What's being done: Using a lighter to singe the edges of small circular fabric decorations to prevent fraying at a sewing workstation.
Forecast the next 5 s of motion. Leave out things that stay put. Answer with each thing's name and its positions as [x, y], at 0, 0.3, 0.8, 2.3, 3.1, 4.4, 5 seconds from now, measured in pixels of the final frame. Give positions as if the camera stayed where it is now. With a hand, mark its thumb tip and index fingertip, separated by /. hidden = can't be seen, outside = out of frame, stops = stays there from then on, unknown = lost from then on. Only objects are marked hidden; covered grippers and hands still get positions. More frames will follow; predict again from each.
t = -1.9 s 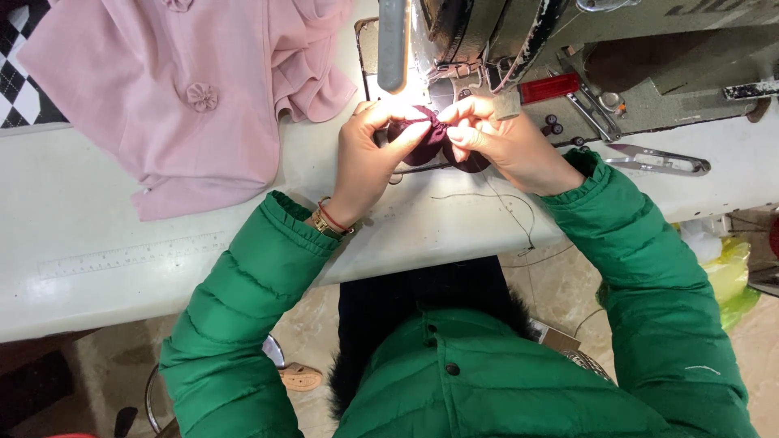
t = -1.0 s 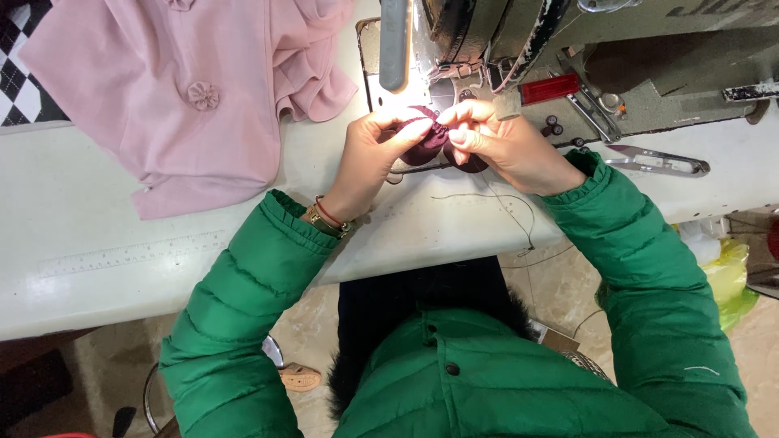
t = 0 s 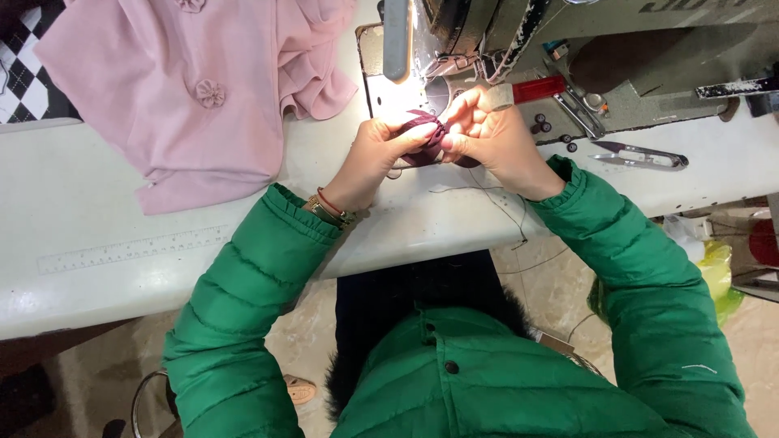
gathered maroon fabric flower: [425, 129] [426, 131] [424, 136] [428, 142] [433, 154] stops
red lighter: [538, 89] [538, 89] [538, 89] [515, 130] [480, 150] [472, 146] [473, 146]
left hand: [441, 133]/[446, 126] [447, 132]/[450, 128] [437, 137]/[444, 140] [446, 143]/[453, 142] [452, 156]/[457, 157] stops
right hand: [434, 141]/[446, 118] [436, 146]/[448, 115] [485, 111]/[504, 76] [513, 141]/[502, 143] [478, 128]/[473, 164] [477, 129]/[475, 158] [479, 129]/[477, 158]

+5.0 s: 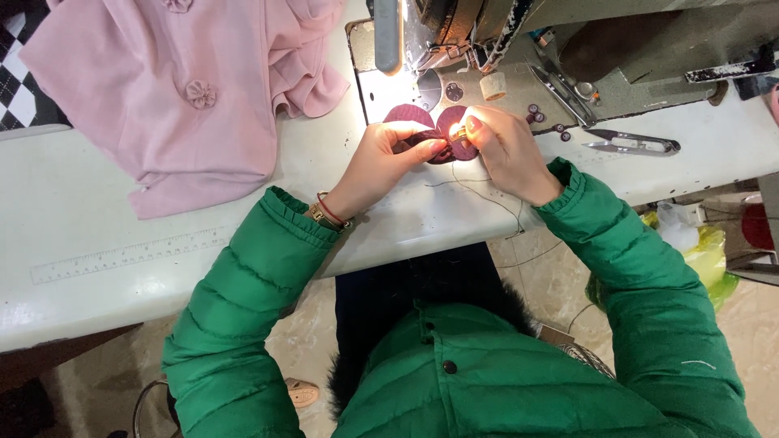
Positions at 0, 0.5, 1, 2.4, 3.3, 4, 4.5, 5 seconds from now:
gathered maroon fabric flower: [430, 144] [428, 143] [424, 138] [423, 148] [422, 150] [414, 133] [417, 131] [422, 141]
red lighter: [470, 135] [477, 125] [515, 54] [528, 52] [528, 52] [528, 52] [519, 52] [517, 55]
left hand: [448, 144]/[454, 144] [445, 140]/[450, 141] [435, 137]/[444, 135] [443, 148]/[447, 145] [430, 152]/[432, 146] [440, 133]/[441, 131] [426, 127]/[433, 132] [432, 137]/[441, 143]
right hand: [475, 119]/[474, 149] [492, 102]/[471, 141] [508, 60]/[527, 50] [436, 137]/[437, 131] [435, 147]/[438, 144] [511, 104]/[509, 110] [509, 65]/[527, 43] [521, 64]/[524, 56]

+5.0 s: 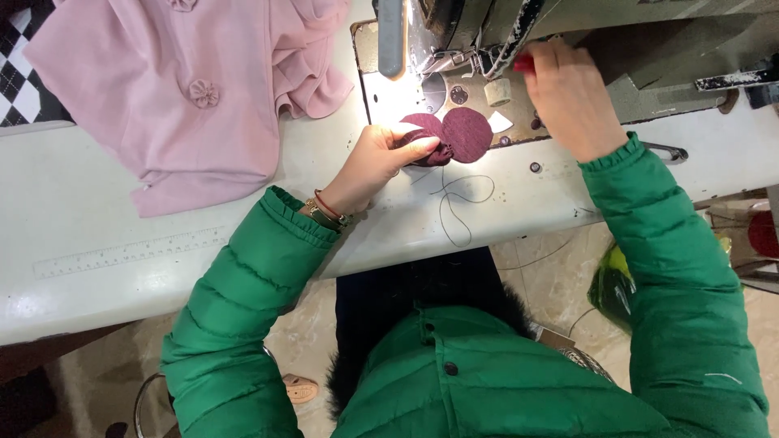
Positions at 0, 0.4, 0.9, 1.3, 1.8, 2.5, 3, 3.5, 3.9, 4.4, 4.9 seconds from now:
gathered maroon fabric flower: [426, 147] [430, 151] [431, 155] [433, 157] [432, 157] [429, 154] [433, 156] [436, 164] [436, 164] [435, 163] [427, 141]
red lighter: [525, 62] [502, 129] [473, 139] [463, 140] [460, 139] [481, 129] [478, 135] [462, 136] [460, 136] [467, 132] hidden
left hand: [436, 144]/[445, 150] [446, 149]/[450, 147] [450, 155]/[452, 152] [452, 157]/[455, 155] [451, 157]/[454, 155] [454, 156]/[452, 153] [449, 154]/[452, 153] [453, 162]/[458, 159] [453, 162]/[456, 159] [453, 164]/[457, 161] [433, 137]/[441, 133]
right hand: [529, 71]/[532, 62] [486, 128]/[511, 151] [480, 119]/[488, 152] [465, 124]/[485, 150] [463, 123]/[482, 147] [443, 147]/[455, 155] [471, 114]/[485, 154] [465, 122]/[487, 147] [460, 123]/[481, 148] [473, 120]/[487, 146] [493, 86]/[510, 88]

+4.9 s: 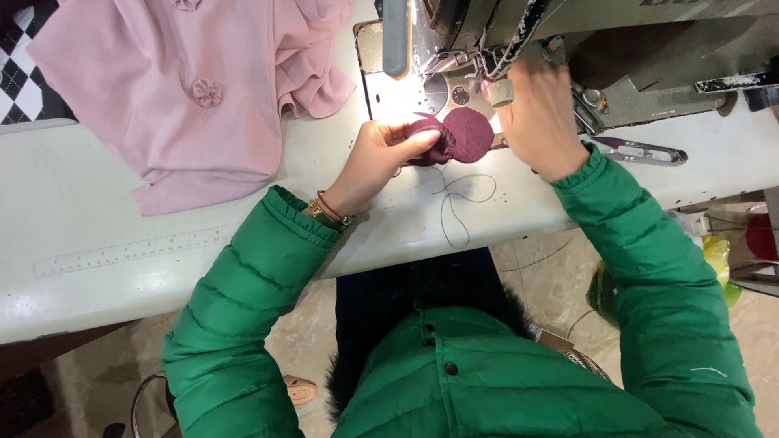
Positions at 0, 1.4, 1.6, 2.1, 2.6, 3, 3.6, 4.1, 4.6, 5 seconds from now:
gathered maroon fabric flower: [430, 140] [412, 117] [413, 118] [412, 122] [413, 124] stops
sewing needle with thread: hidden [437, 133] [434, 139] [474, 122] [486, 142] [490, 138] [443, 143] [472, 127] [496, 124] [512, 111]
left hand: [436, 136]/[444, 133] [410, 107]/[407, 105] [412, 109]/[408, 106] [409, 112]/[406, 107] [411, 114]/[408, 107] [413, 115]/[409, 108] [420, 117]/[414, 110] [418, 117]/[413, 111] [417, 117]/[414, 108] [418, 120]/[420, 111]
right hand: [495, 86]/[512, 89] [440, 143]/[445, 124] [430, 145]/[436, 140] [472, 122]/[474, 117] [493, 142]/[479, 138] [494, 139]/[487, 140] [433, 151]/[431, 141] [482, 125]/[473, 121] [501, 123]/[498, 119] [514, 113]/[529, 116]

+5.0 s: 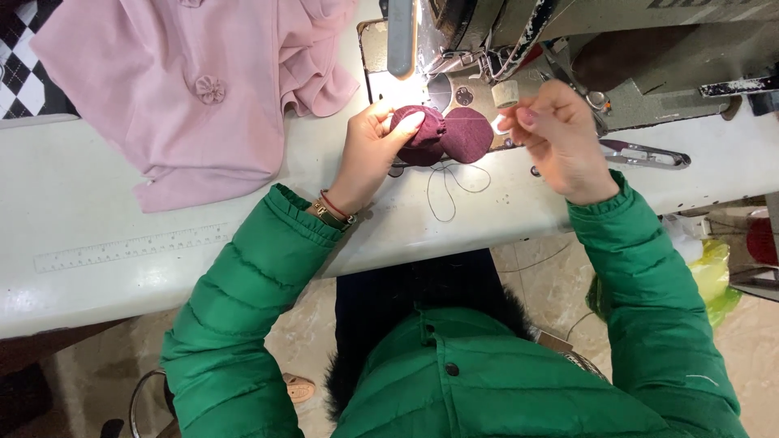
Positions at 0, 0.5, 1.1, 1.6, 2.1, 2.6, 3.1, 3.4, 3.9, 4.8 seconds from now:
sewing needle with thread: [515, 112] [449, 116] [437, 112] stops
right hand: [516, 114]/[531, 116] [449, 123]/[446, 113] [441, 121]/[433, 95] [438, 125]/[431, 109] [442, 124]/[432, 110] [442, 123]/[431, 111] [442, 125]/[433, 116] stops

